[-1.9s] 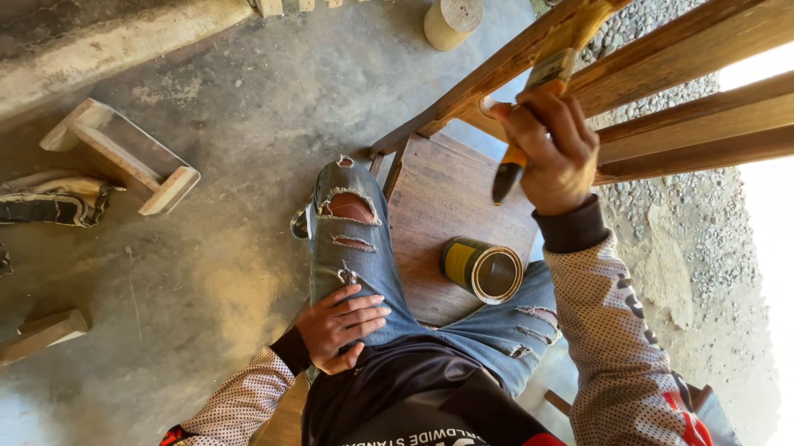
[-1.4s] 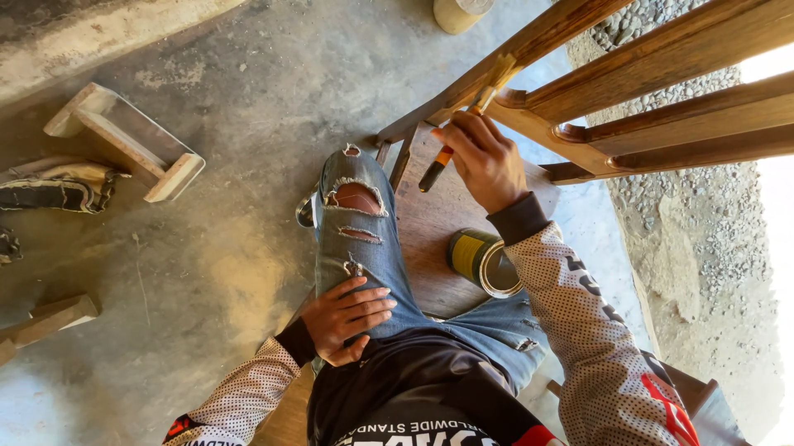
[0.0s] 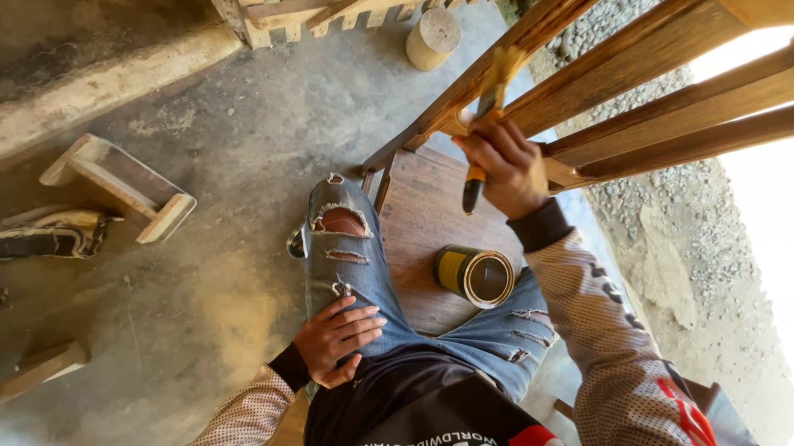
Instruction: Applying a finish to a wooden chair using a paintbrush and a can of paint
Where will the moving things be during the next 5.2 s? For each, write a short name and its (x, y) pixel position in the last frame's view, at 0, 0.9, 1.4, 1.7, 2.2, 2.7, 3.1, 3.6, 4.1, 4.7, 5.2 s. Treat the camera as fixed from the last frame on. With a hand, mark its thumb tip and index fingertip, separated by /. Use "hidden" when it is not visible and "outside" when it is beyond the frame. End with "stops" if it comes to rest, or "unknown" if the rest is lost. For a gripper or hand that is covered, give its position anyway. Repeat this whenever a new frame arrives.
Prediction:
orange-handled paintbrush: (485, 124) (628, 98) (482, 157) (546, 133) (495, 164) (560, 287) (522, 297) (511, 289) (496, 279) (496, 280) (518, 301)
left hand: (359, 358)/(381, 331) (354, 349)/(372, 324) (349, 349)/(369, 324) (351, 350)/(368, 325) (349, 350)/(369, 325) (347, 346)/(367, 321) (346, 353)/(369, 323) (346, 355)/(368, 324) (344, 357)/(368, 325) (359, 343)/(371, 321) (430, 305)/(445, 231)
right hand: (462, 144)/(460, 137) (606, 89)/(634, 91) (469, 159)/(479, 147) (524, 135)/(544, 126) (482, 172)/(497, 157) (555, 284)/(556, 285) (518, 298)/(518, 305) (502, 285)/(504, 295) (488, 278)/(494, 290) (489, 280)/(496, 297) (531, 302)/(522, 297)

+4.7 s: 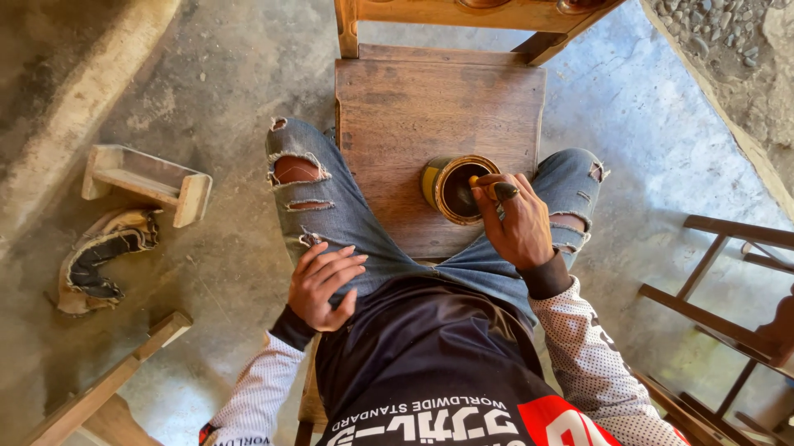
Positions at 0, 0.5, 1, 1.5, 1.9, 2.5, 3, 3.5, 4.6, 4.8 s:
orange-handled paintbrush: (484, 186) (543, 198) (524, 201) (482, 79) (516, 93) (511, 98) (452, 105) (503, 105) (472, 92) (514, 101)
open yellow-green paint can: (460, 188) (463, 183) (455, 190) (447, 198) (449, 208) stops
left hand: (358, 288)/(367, 264) (449, 227)/(440, 140) (430, 226)/(434, 158) (417, 240)/(416, 168) (357, 270)/(351, 208) (355, 257)/(348, 209) (352, 235)/(350, 205) (341, 233)/(344, 212) stops
right hand: (473, 190)/(491, 206) (558, 194)/(550, 191) (542, 211)/(542, 202) (473, 95)/(474, 95) (492, 115)/(516, 94) (489, 114)/(503, 101) (453, 128)/(462, 84) (500, 129)/(518, 86) (464, 123)/(478, 75) (496, 130)/(523, 92)

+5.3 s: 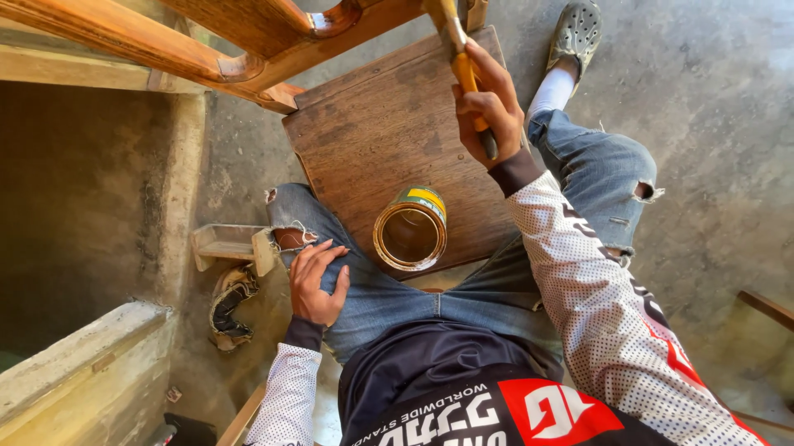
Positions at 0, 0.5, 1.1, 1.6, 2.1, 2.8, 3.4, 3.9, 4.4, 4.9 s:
orange-handled paintbrush: (464, 72) (474, 68) (467, 75) (487, 62) (409, 75) (317, 137) (354, 128) (455, 50) (410, 73) (375, 94)
right hand: (451, 94)/(457, 105) (459, 88)/(468, 103) (463, 105)/(459, 75) (480, 84)/(486, 73) (398, 97)/(392, 106) (322, 151)/(335, 156) (363, 139)/(363, 145) (454, 62)/(444, 39) (402, 96)/(397, 102) (374, 122)/(371, 126)

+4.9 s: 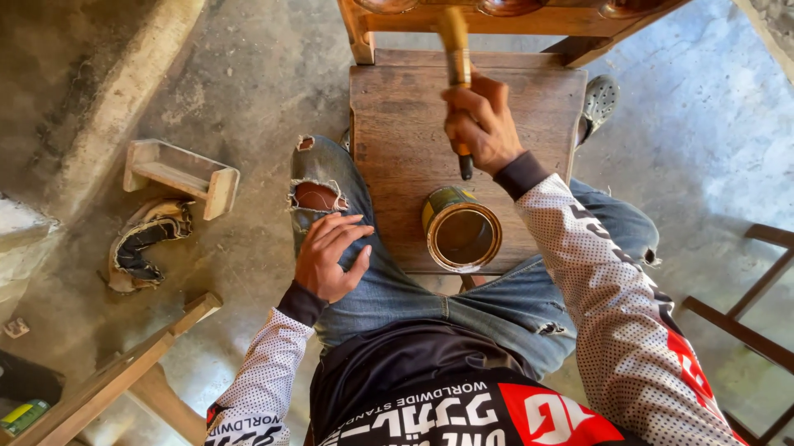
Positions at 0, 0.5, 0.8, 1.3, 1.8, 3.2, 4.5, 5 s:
orange-handled paintbrush: (460, 92) (483, 92) (449, 93) (491, 93) (497, 89) (402, 97) (402, 69) (408, 81)
right hand: (439, 115)/(443, 119) (462, 107)/(466, 119) (440, 119)/(445, 123) (484, 106)/(498, 127) (489, 105)/(503, 123) (385, 103)/(404, 133) (391, 74)/(401, 66) (407, 88)/(390, 66)

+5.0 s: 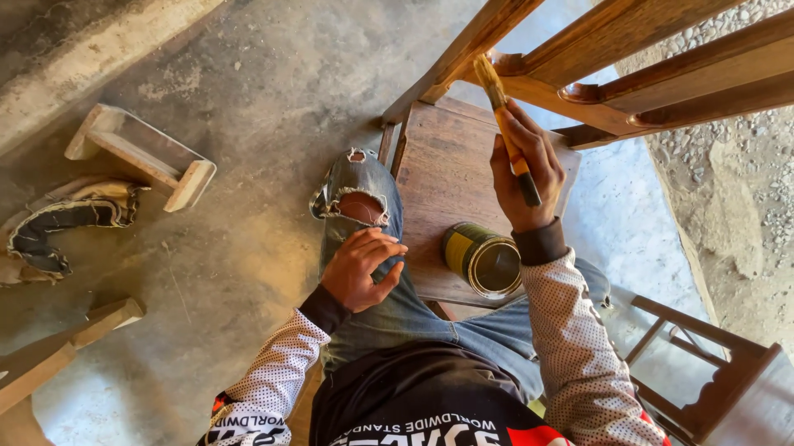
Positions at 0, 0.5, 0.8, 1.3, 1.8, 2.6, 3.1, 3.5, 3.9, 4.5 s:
orange-handled paintbrush: (507, 128) (509, 118) (535, 125) (528, 110) (560, 75) (550, 76) (532, 70) (568, 45) (563, 48) (550, 57)
right hand: (499, 132)/(501, 112) (502, 125)/(503, 104) (521, 127)/(526, 110) (517, 110)/(520, 117) (543, 74)/(556, 53) (532, 79)/(549, 62) (525, 67)/(534, 61) (558, 46)/(559, 44) (553, 45)/(558, 51) (545, 49)/(548, 49)

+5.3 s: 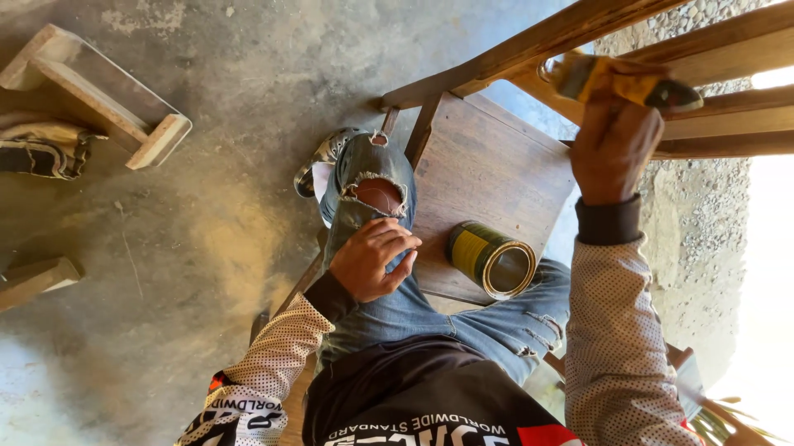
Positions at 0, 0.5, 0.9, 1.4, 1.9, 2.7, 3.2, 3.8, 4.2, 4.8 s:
orange-handled paintbrush: (622, 84) (615, 90) (589, 118) (512, 141) (506, 144) (554, 212) (495, 163) (507, 170) (564, 246) (572, 257)
left hand: (412, 254)/(418, 241) (409, 253)/(415, 242) (404, 250)/(410, 239) (402, 241)/(408, 234) (390, 241)/(397, 236) (386, 243)/(392, 239) (389, 246)/(395, 241) (384, 250)/(391, 244) (382, 246)/(388, 243) (378, 231)/(387, 224)
right hand: (603, 79)/(607, 86) (617, 94)/(619, 81) (580, 116)/(596, 110) (502, 142)/(506, 157) (508, 151)/(506, 164) (546, 211)/(550, 217) (484, 161)/(477, 169) (497, 170)/(500, 172) (547, 242)/(545, 239) (570, 246)/(565, 248)

